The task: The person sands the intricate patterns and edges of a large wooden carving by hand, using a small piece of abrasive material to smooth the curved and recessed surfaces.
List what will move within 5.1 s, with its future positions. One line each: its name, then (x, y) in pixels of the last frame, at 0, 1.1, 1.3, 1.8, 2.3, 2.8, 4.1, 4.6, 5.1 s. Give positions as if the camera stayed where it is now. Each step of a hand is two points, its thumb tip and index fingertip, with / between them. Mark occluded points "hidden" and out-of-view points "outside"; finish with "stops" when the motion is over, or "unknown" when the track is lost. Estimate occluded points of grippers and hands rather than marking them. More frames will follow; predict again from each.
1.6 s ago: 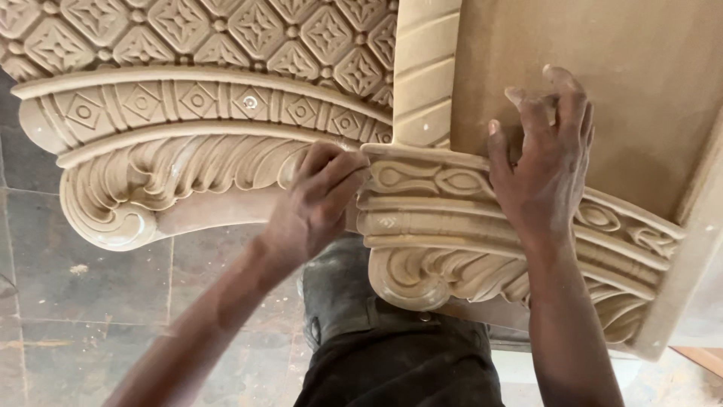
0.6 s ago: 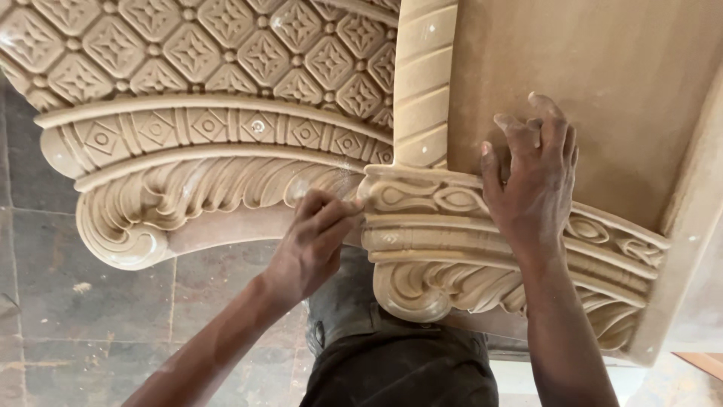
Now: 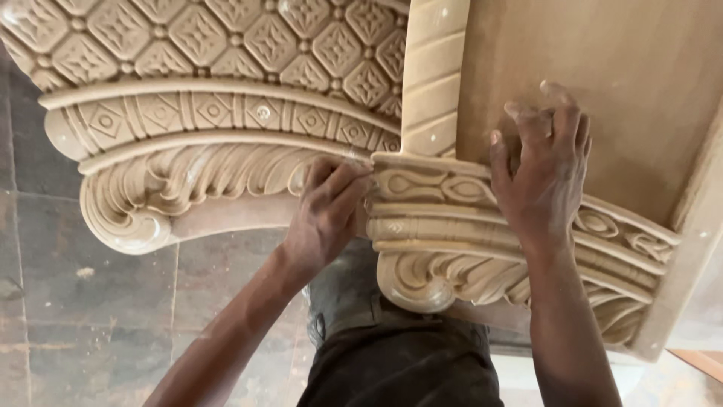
small piece of sandpaper: (368, 181) hidden hidden (437, 187) (433, 190) hidden hidden hidden (464, 191)
left hand: (353, 199)/(370, 185) (392, 220)/(406, 194) (416, 213)/(428, 198) (411, 208)/(431, 193) (413, 235)/(427, 203) (400, 240)/(415, 198) (409, 182)/(437, 188) (441, 225)/(474, 203) (444, 212)/(467, 192)
right hand: (496, 139)/(511, 116) (495, 135)/(513, 110) (495, 137)/(514, 109) (499, 133)/(518, 105) (502, 134)/(519, 107) (568, 121)/(568, 112) (629, 179)/(648, 165) (624, 183)/(641, 168) (609, 183)/(620, 169)

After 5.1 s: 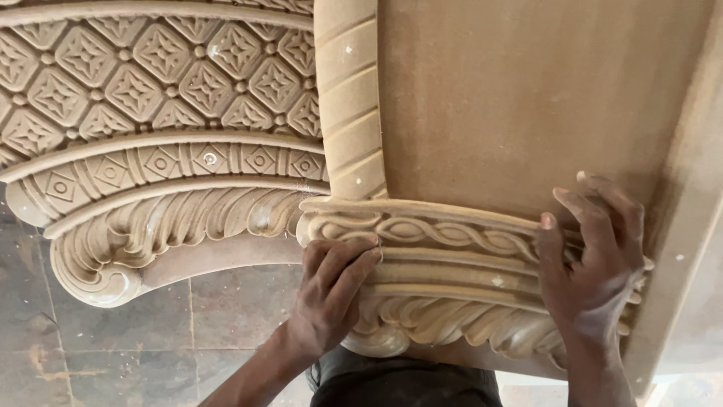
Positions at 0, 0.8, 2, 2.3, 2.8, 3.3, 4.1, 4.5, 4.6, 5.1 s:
left hand: (357, 269)/(373, 251) (358, 270)/(370, 235) (364, 241)/(394, 230) (366, 267)/(394, 242) (396, 275)/(408, 261) (384, 281)/(406, 251) (496, 287)/(528, 259) (437, 263)/(467, 250) (441, 279)/(472, 267) (494, 300)/(519, 277)
right hand: (553, 216)/(565, 200) (552, 215)/(553, 209) (547, 218)/(553, 214) (536, 221)/(543, 214) (531, 217)/(541, 211) (645, 245)/(645, 240) (676, 259)/(685, 238) (660, 267)/(672, 247) (656, 264)/(668, 247) (663, 262)/(675, 243)

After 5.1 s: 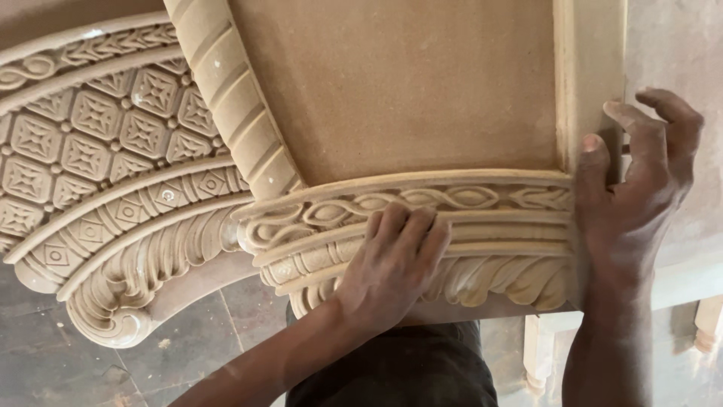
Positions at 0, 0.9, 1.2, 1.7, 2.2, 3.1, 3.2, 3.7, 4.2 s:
small piece of sandpaper: hidden hidden hidden hidden (300, 388) (193, 392) (196, 348) (268, 249) (296, 251)
left hand: (431, 249)/(443, 219) (482, 253)/(502, 218) (447, 253)/(468, 225) (486, 293)/(511, 261) outside/(297, 406) (196, 406)/outside (212, 359)/(214, 362) (291, 260)/(295, 255) (309, 262)/(305, 246)
right hand: (608, 157)/(613, 133) (600, 140)/(612, 121) (597, 151)/(611, 126) (609, 177)/(619, 154) (518, 306)/(538, 286) (512, 333)/(538, 318) (551, 301)/(576, 292) (569, 229)/(607, 214) (569, 227)/(625, 194)

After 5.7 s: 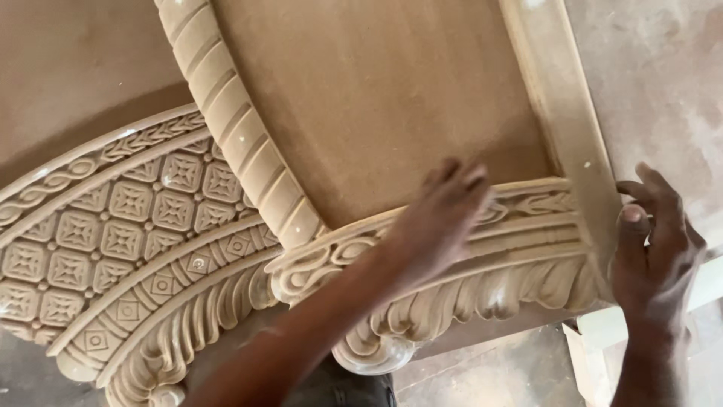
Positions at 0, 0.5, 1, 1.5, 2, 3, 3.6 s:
left hand: (480, 227)/(485, 199) (518, 233)/(519, 184) (567, 220)/(574, 178) (565, 225)/(575, 189) (398, 264)/(390, 230) (386, 268)/(383, 240) (295, 298)/(306, 273)
right hand: (634, 198)/(635, 177) (661, 197)/(632, 166) (637, 198)/(623, 162) (684, 214)/(641, 174) (688, 206)/(645, 180) (664, 185)/(632, 178) (660, 180)/(645, 169)

